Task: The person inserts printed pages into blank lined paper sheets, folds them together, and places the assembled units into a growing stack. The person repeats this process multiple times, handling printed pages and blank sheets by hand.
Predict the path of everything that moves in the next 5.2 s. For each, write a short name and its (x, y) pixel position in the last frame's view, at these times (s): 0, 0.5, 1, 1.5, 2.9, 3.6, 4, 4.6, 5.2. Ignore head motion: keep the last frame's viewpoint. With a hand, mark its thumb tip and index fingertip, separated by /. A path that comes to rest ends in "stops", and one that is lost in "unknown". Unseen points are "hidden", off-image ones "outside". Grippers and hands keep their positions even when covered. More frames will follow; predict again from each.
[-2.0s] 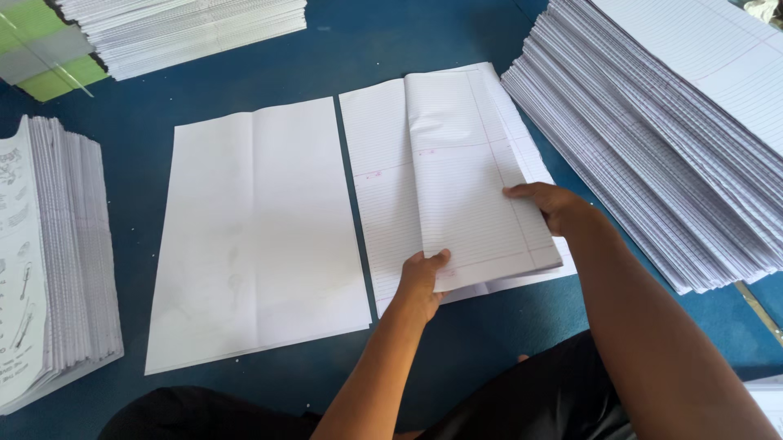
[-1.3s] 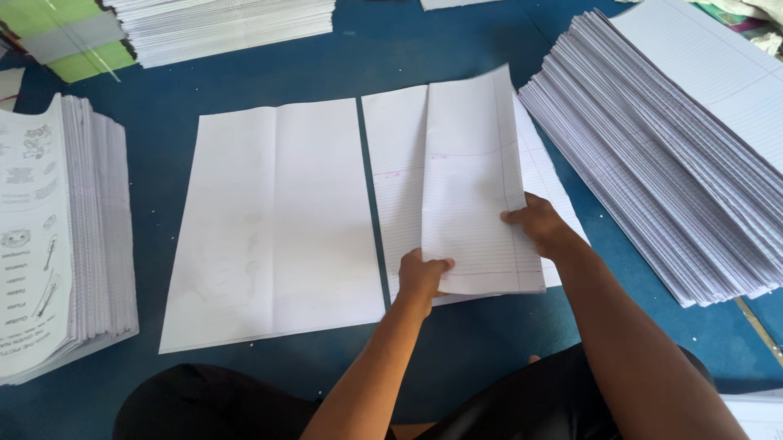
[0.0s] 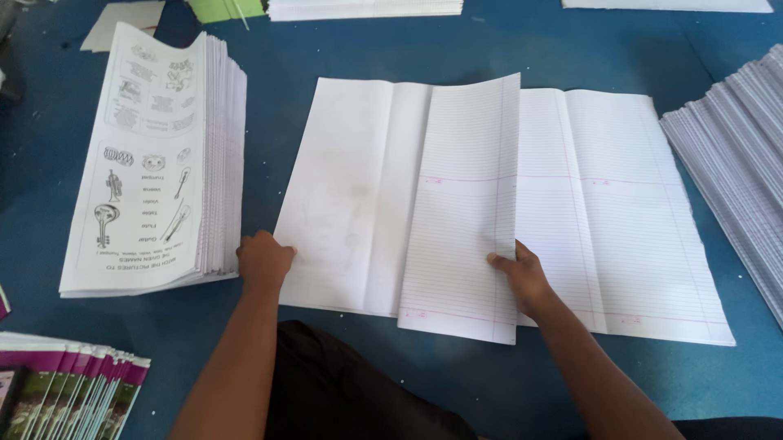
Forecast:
folded lined paper bundle: (465, 205) (465, 207) (464, 207) (465, 208) (445, 199) (462, 211) hidden hidden hidden
printed picture sheet: (377, 193) (377, 194) (377, 193) (378, 195) (389, 177) (423, 180) (429, 191) (431, 190) (433, 181)
left hand: (296, 250)/(271, 245) (292, 242)/(275, 241) (281, 232)/(266, 225) (291, 234)/(274, 231) (385, 222)/(386, 220) (436, 245)/(435, 250) (447, 241)/(441, 271) (385, 241)/(382, 243) (396, 232)/(403, 236)
right hand: (490, 255)/(493, 245) (491, 257)/(494, 246) (490, 256)/(493, 246) (490, 256)/(494, 246) (457, 233)/(457, 222) (455, 237)/(459, 228) (478, 213)/(465, 221) (460, 234)/(456, 233) (472, 216)/(474, 224)

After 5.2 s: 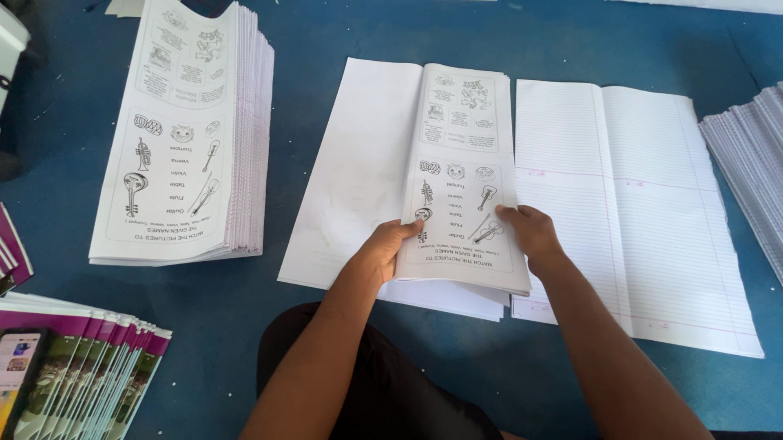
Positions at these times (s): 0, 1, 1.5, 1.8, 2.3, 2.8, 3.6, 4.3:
printed picture sheet: (462, 171) (470, 152) (472, 101) (493, 92) (505, 86) (506, 70) (499, 78) (491, 85)
left hand: (422, 221)/(427, 225) (416, 194)/(429, 199) (423, 76)/(427, 69) (437, 86)/(446, 73) (432, 149)/(431, 130) (421, 148)/(429, 142) (412, 181)/(416, 173) (420, 196)/(426, 183)
right hand: (499, 209)/(499, 217) (506, 215)/(500, 195) (509, 199)/(505, 174) (523, 148)/(524, 122) (528, 138)/(535, 107) (532, 116)/(538, 91) (512, 149)/(525, 118) (501, 172)/(501, 150)

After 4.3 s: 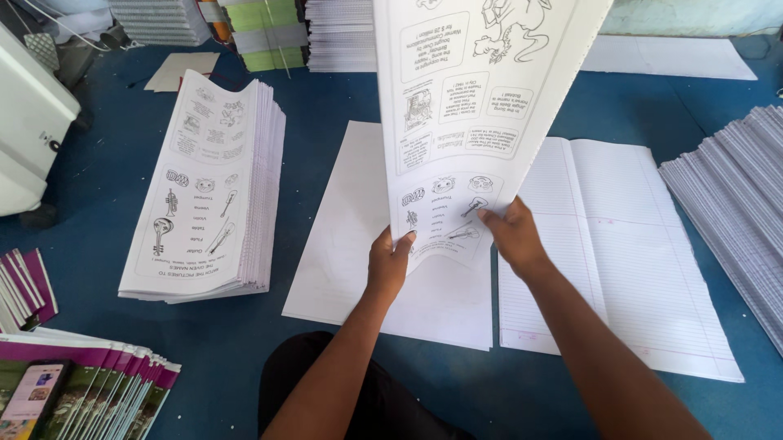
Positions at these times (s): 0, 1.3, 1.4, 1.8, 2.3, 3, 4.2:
printed picture sheet: (467, 141) (329, 116) (305, 116) (207, 135) (199, 176) stops
left hand: (411, 234)/(417, 223) (297, 194)/(302, 189) (273, 193)/(277, 187) (177, 197)/(182, 191) (175, 227)/(170, 223) (174, 227)/(149, 209) (304, 214)/(295, 187)
right hand: (480, 211)/(480, 193) (368, 188)/(371, 170) (343, 195)/(347, 171) (257, 241)/(269, 212) (239, 257)/(253, 232) (241, 263)/(265, 228) (388, 254)/(395, 231)

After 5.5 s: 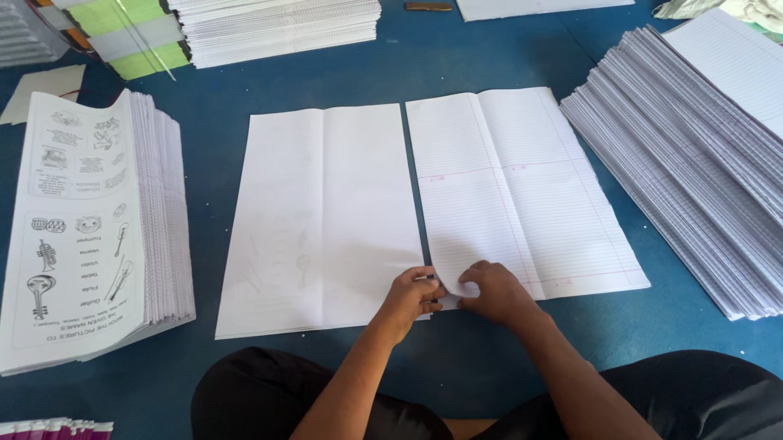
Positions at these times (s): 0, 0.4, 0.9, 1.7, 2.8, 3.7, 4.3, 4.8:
left hand: (434, 281)/(434, 271) (434, 280)/(433, 272) (439, 284)/(442, 276) (442, 283)/(445, 278) (449, 257)/(442, 263) stops
right hand: (462, 307)/(462, 281) (471, 290)/(477, 285) (475, 279)/(483, 281) (471, 269)/(496, 281) (516, 234)/(519, 235) outside outside outside

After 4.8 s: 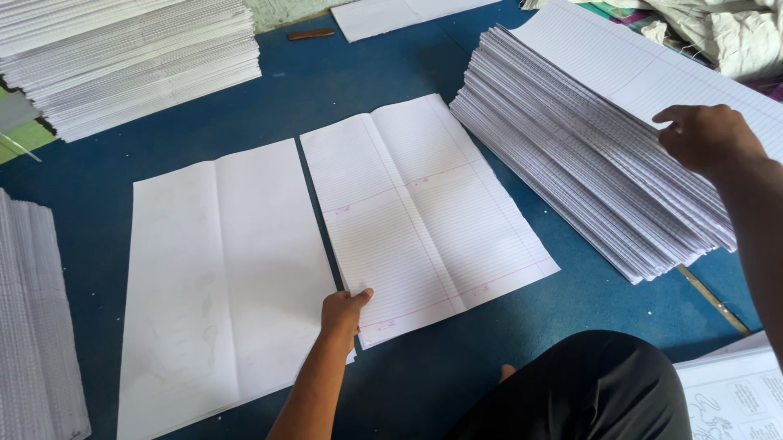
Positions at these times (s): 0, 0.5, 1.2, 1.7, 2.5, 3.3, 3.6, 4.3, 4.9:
creased lined paper sheets: (414, 208) (413, 206) (413, 209) (412, 210) (404, 218) (405, 216) (405, 216) (388, 217) (435, 197)
folded lined paper section: (642, 76) (637, 83) (641, 109) (605, 99) (457, 186) (461, 194) (464, 195) (464, 198) (498, 230)
left hand: (370, 290)/(368, 302) (371, 290)/(367, 302) (371, 291)/(369, 301) (371, 291)/(370, 298) (364, 298)/(366, 297) (363, 299)/(363, 302) (363, 299)/(363, 302) (406, 260)/(407, 252) (475, 240)/(477, 252)
right hand: (659, 136)/(656, 115) (640, 138)/(640, 111) (626, 142)/(637, 138) (589, 110)/(595, 105) (470, 173)/(478, 158) (479, 184)/(488, 179) (480, 186)/(490, 178) (485, 195)/(497, 186) (493, 166)/(518, 176)

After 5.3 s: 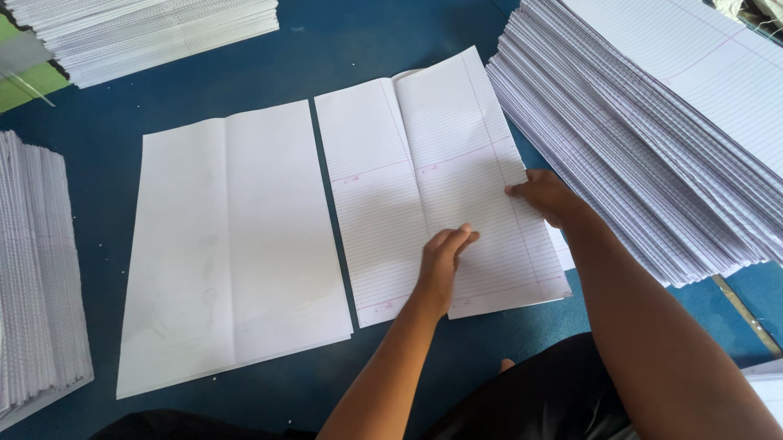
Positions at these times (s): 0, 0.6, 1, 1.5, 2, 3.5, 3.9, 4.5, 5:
creased lined paper sheets: (480, 186) (455, 190) (452, 189) (451, 191) (439, 185) (364, 221) (365, 221) (343, 212) (293, 218)
printed picture sheet: (230, 237) (230, 237) (230, 237) (230, 237) (230, 237) (236, 237) (231, 240) (219, 246) (180, 233)
left hand: (467, 229)/(475, 236) (419, 262)/(423, 260) (418, 257)/(425, 259) (419, 261)/(424, 263) (399, 263)/(406, 270) (152, 323)/(130, 321) (160, 311)/(148, 319) (153, 279)/(168, 286) (172, 264)/(189, 269)
right hand: (499, 183)/(512, 182) (480, 193)/(496, 191) (473, 194)/(500, 186) (477, 201)/(494, 209) (472, 206)/(475, 191) (393, 248)/(402, 239) (395, 248)/(402, 240) (373, 237)/(378, 225) (324, 237)/(330, 227)

